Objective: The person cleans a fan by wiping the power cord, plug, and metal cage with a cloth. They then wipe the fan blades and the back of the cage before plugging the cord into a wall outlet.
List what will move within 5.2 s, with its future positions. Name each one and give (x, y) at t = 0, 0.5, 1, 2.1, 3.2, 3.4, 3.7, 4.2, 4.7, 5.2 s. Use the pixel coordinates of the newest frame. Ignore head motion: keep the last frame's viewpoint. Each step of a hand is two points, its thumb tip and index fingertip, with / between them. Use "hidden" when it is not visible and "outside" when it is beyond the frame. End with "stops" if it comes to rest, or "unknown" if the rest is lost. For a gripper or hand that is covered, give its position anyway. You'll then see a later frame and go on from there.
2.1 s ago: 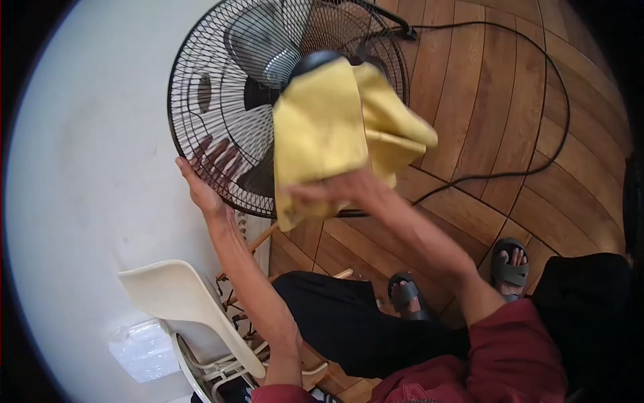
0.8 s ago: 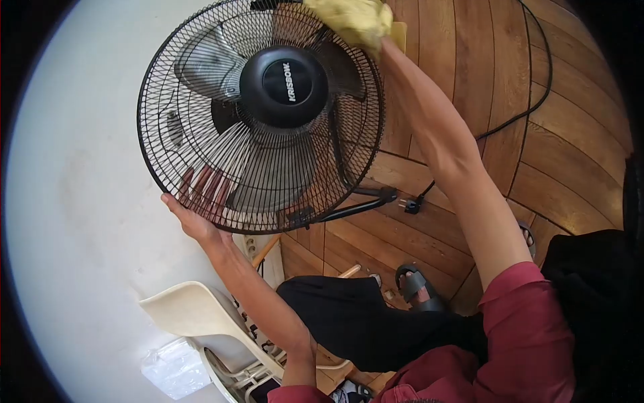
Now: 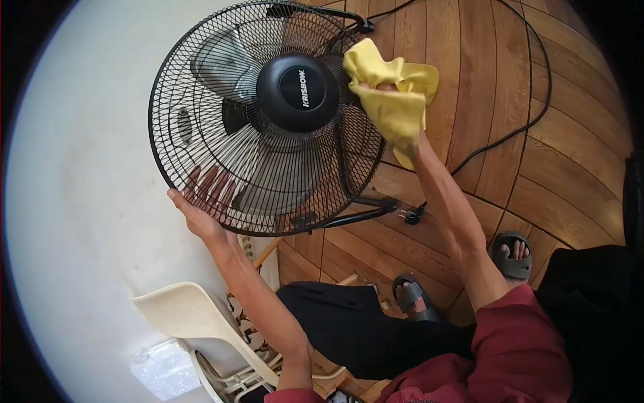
black metal floor fan: (269, 118) (268, 118) (267, 125) (270, 129) (275, 132) (273, 138) (269, 134) (174, 207) (167, 240) (171, 212)
yellow cloth: (392, 96) (379, 123) (359, 73) (375, 68) (404, 164) (370, 210) (251, 196) (251, 212) (174, 188) (196, 64)
left hand: (167, 194)/(193, 169) (169, 191)/(197, 168) (168, 193)/(196, 168) (170, 189)/(199, 169) (171, 190)/(200, 168) (172, 191)/(199, 168) (172, 188)/(202, 168) (165, 206)/(194, 173) (168, 226)/(191, 177) (205, 205)/(194, 191)
right hand: (358, 91)/(357, 75) (349, 148)/(353, 120) (339, 88)/(337, 69) (345, 39)/(348, 44) (385, 122)/(386, 126) (343, 235)/(343, 217) (230, 236)/(217, 209) (260, 256)/(232, 233) (192, 213)/(177, 186) (183, 78)/(171, 69)

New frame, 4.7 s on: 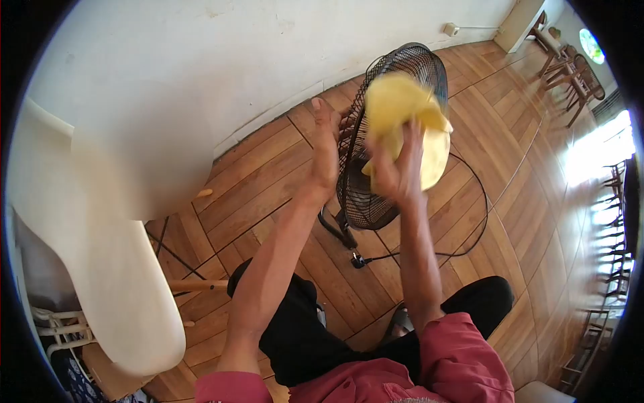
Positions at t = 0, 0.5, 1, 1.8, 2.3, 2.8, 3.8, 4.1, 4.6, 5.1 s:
black metal floor fan: (377, 136) (374, 116) (365, 109) (381, 138) (390, 158) (384, 170) (387, 153) (391, 148) (392, 147) (433, 167)
yellow cloth: (404, 119) (438, 84) (438, 77) (270, 157) (199, 155) (354, 113) (342, 158) (350, 101) (342, 189) (372, 170)
left hand: (313, 98)/(366, 107) (392, 153)/(353, 115) (384, 157)/(347, 116) (243, 128)/(315, 89) (126, 164)/(153, 94) (349, 93)/(366, 100) (357, 150)/(361, 160) (355, 102)/(365, 106) (364, 167)/(369, 173) (386, 179)/(396, 183)
right hand: (370, 138)/(386, 110) (418, 65)/(417, 47) (436, 53)/(432, 44) outside/(239, 70) (417, 115)/(414, 86) (383, 163)/(417, 111) (387, 171)/(419, 119) (389, 175)/(419, 122) (388, 178)/(418, 122) (457, 190)/(462, 143)

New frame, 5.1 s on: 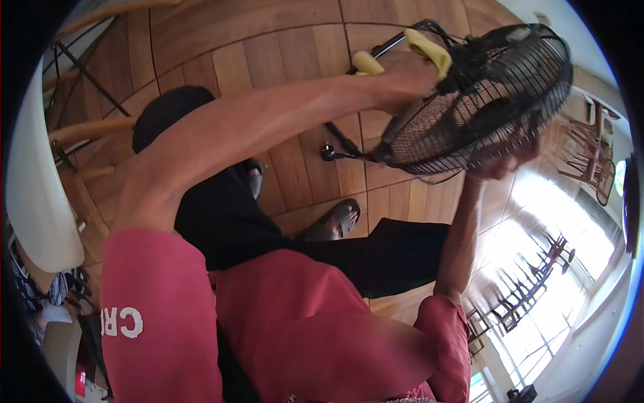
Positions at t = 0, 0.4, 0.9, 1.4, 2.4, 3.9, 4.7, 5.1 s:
black metal floor fan: (478, 101) (485, 117) (489, 121) (493, 130) (488, 109) (462, 86) (462, 86) (496, 61)
yellow cloth: (421, 52) (390, 113) (414, 73) (473, 23) (390, 89) hidden outside outside
left hand: (433, 74)/(437, 85) (404, 102)/(410, 104) (433, 115)/(435, 96) (529, 64)/(525, 62) (416, 114)/(419, 105) unknown
right hand: (517, 161)/(539, 122) (469, 148)/(527, 134) (471, 157)/(497, 133) (473, 157)/(504, 138) (478, 155)/(500, 129) unknown

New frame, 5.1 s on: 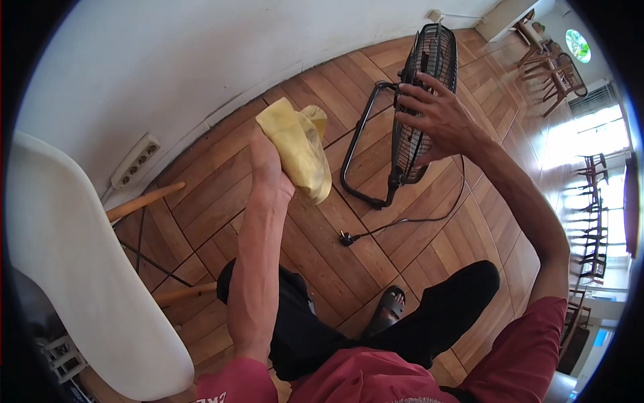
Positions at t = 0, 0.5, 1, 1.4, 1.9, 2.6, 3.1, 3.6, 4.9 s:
black metal floor fan: (423, 106) (413, 75) (414, 54) stops
yellow cloth: (298, 146) (296, 152) (273, 144) (292, 178) (234, 153) (252, 159) (259, 153) (325, 160) (367, 359)
black power cord with plug: (346, 239) (346, 239) (346, 239) (345, 238) (305, 229) (360, 207) (583, 129) hidden (238, 193)
left hand: (266, 116)/(297, 108) (265, 118)/(299, 113) (243, 126)/(267, 114) (239, 131)/(252, 130) (193, 149)/(219, 123) (200, 143)/(239, 114) (220, 130)/(257, 108) (290, 121)/(323, 115) (338, 378)/(324, 379)
right hand: (418, 161)/(401, 117) (395, 89)/(390, 52) (353, 132)/(347, 114) (350, 244)/(352, 233) (259, 234)/(263, 226) (366, 219)/(371, 213) (582, 108)/(578, 112) unknown

